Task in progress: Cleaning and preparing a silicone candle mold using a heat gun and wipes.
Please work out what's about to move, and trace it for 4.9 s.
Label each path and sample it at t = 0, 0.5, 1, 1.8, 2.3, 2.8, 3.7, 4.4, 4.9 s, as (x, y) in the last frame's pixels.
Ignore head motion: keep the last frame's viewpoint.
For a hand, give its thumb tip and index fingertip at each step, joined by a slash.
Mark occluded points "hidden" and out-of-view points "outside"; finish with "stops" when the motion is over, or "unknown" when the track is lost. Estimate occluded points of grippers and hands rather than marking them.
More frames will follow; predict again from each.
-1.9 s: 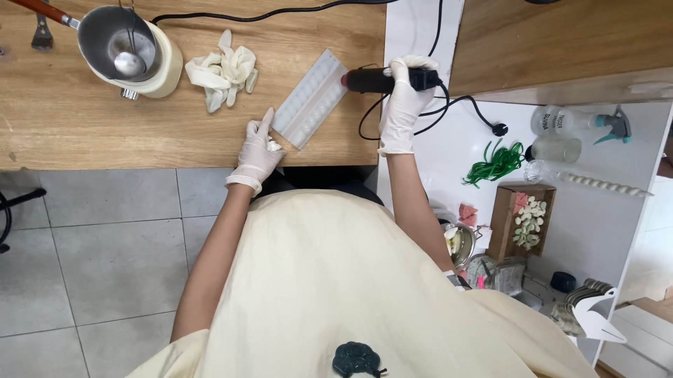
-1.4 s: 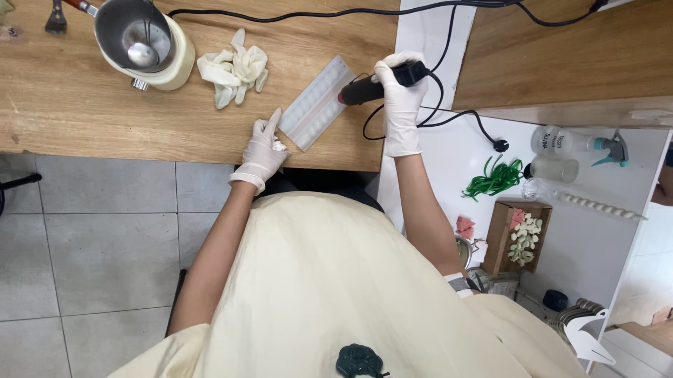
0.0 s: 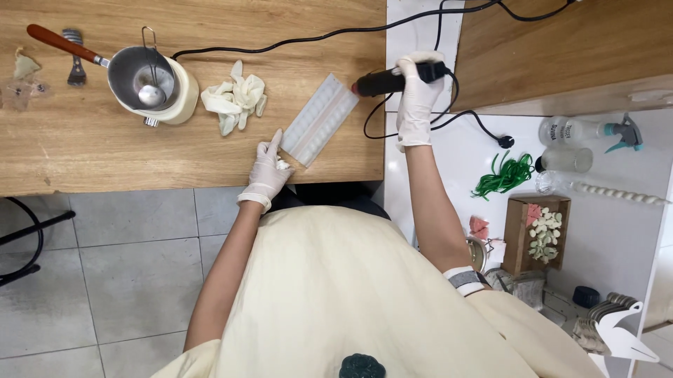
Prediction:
black heat gun with red nozzle: (395, 80) (393, 107) (401, 108) (386, 118) (392, 92) (370, 73) (370, 114) (369, 131) (418, 107)
crumpled white wipe: (283, 164) (280, 161) (278, 162) (271, 159) (272, 161) (272, 162) (272, 161) (275, 160) (252, 166)
left hand: (294, 172)/(279, 130) (291, 170)/(277, 126) (291, 171)/(275, 127) (284, 169)/(270, 123) (283, 170)/(269, 125) (285, 171)/(269, 125) (285, 169)/(270, 125) (288, 169)/(272, 123) (266, 174)/(240, 141)
right hand: (393, 63)/(408, 60) (415, 87)/(428, 90) (414, 93)/(427, 96) (390, 105)/(404, 106) (402, 75)/(410, 80) (374, 51)/(375, 56) (366, 99)/(380, 100) (371, 111)/(386, 113) (467, 73)/(442, 82)

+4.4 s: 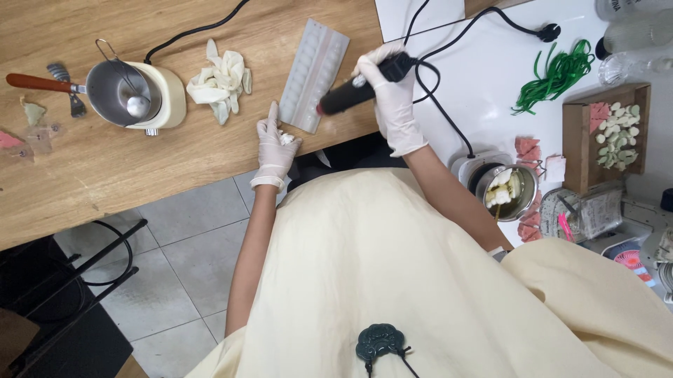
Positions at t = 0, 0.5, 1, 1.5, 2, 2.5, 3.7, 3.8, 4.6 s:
black heat gun with red nozzle: (364, 86) (429, 30) (414, 28) (401, 36) (390, 42) stops
translucent silicone candle mold: (313, 76) (313, 76) (313, 76) (313, 76) (313, 76) (313, 76) (321, 87) (318, 91) (307, 82)
crumpled white wipe: (286, 138) (266, 149) (266, 152) (286, 134) (298, 127) (348, 27) hidden hidden (367, 0)
left hand: (301, 143)/(271, 100) (281, 154)/(248, 127) (279, 156)/(251, 132) (279, 138)/(265, 121) (290, 131)/(280, 119) (309, 141)/(260, 100) (296, 147)/(279, 93) (289, 137)/(277, 87) (320, 126)/(267, 102)
right hand: (361, 62)/(379, 58) outside outside outside (383, 5)/outside (347, 35)/(344, 18) (295, 157)/(283, 144) (297, 159)/(286, 148) outside

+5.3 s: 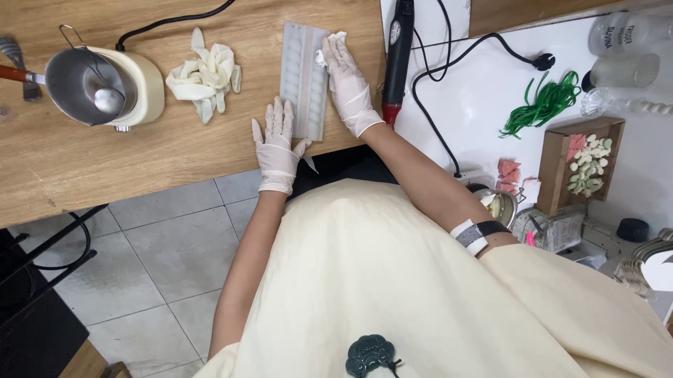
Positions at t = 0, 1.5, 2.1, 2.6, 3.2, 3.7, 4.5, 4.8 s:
crumpled white wipe: (324, 55) (343, 62) (319, 40) (323, 58) (327, 77) (328, 86) (335, 113) (336, 124)
left hand: (309, 147)/(287, 102) (308, 123)/(274, 72) (313, 153)/(307, 84) (316, 151)/(309, 86) (324, 139)/(308, 82) stops
right hand: (338, 73)/(326, 39) (345, 44)/(342, 41) (313, 40)/(314, 38) (322, 59)/(322, 55) (324, 78)/(323, 73) (325, 88)/(323, 87) (330, 117)/(329, 114) (331, 124)/(333, 123)

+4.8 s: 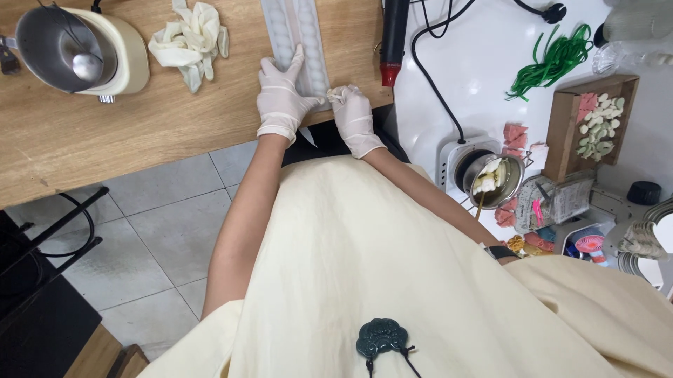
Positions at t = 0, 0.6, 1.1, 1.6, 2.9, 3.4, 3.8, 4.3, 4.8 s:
translucent silicone candle mold: (296, 50) (293, 48) (295, 63) (273, 63) (280, 70) (286, 64) (287, 64) (296, 64) (293, 73)
crumpled white wipe: (334, 94) (361, 100) (368, 89) (254, 37) (275, 61) (301, 77) (319, 93) (341, 117) (377, 102)
left hand: (322, 107)/(299, 46) (339, 92)/(281, 37) (268, 97)/(272, 25) (285, 108)/(253, 72) (297, 101)/(253, 66) (311, 103)/(252, 65) (312, 102)/(254, 65) (313, 100)/(254, 61) (273, 55)/(280, 34)
right hand: (329, 95)/(332, 94) (362, 81)/(353, 77) (375, 78)/(364, 58) (253, 46)/(247, 40) (283, 68)/(278, 65) (305, 85)/(296, 82) (321, 96)/(315, 94) (340, 123)/(339, 119) (378, 85)/(369, 82)

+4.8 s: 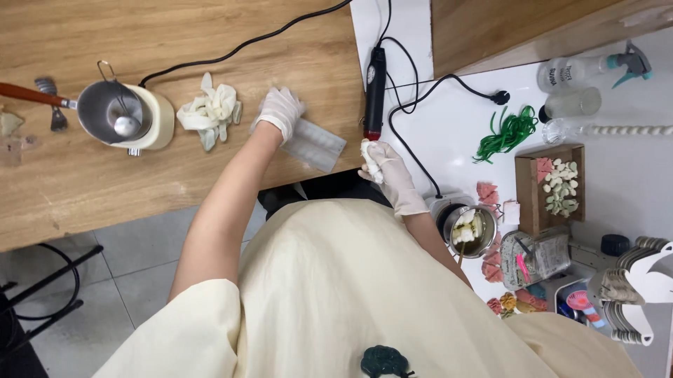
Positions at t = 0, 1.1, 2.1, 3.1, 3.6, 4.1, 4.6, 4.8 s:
translucent silicone candle mold: (302, 139) (267, 117) (267, 112) (256, 118) (265, 136) (264, 137) (257, 134) (260, 139)
crumpled white wipe: (371, 161) (317, 132) (325, 118) (306, 125) (337, 121) (305, 139) (342, 114) (317, 123)
left hand: (288, 125)/(294, 110) (298, 131)/(294, 118) (304, 127)/(296, 107) (291, 134)/(286, 124) (295, 153)/(290, 132) (299, 160)/(291, 143) (285, 151)/(282, 133) (265, 142)/(270, 133)
right hand: (372, 147)/(365, 145) (309, 132)/(312, 126) (317, 118)/(327, 123) (296, 128)/(301, 121) (331, 117)/(331, 121) (296, 146)/(299, 143) (331, 112)/(335, 104) (307, 126)/(312, 109)

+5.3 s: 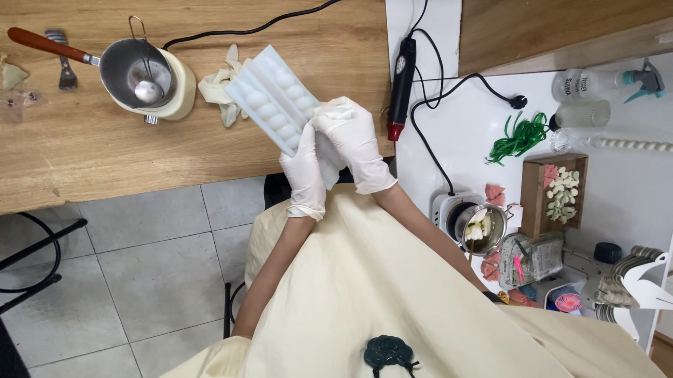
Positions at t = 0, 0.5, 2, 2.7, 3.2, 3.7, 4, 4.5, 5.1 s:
translucent silicone candle mold: (288, 111) (293, 108) (300, 105) (295, 102) (300, 113) (308, 111) (309, 110) (316, 115) (321, 128)
crumpled white wipe: (330, 113) (343, 96) (338, 83) (318, 80) (333, 77) (329, 76) (340, 71) (337, 76) (358, 71)
left hand: (308, 127)/(308, 119) (310, 122)/(309, 113) (319, 127)/(316, 116) (316, 129)/(310, 117) (321, 135)/(314, 120) (319, 119)/(315, 110) (319, 121)/(311, 111) (328, 124)/(322, 117) (330, 128)/(323, 115)
right hand: (316, 120)/(321, 112) (333, 96)/(329, 88) (330, 89)/(332, 94) (303, 86)/(318, 90) (321, 84)/(324, 82) (324, 82)/(329, 78) (323, 80)/(329, 74) (323, 82)/(330, 78) (346, 82)/(358, 80)

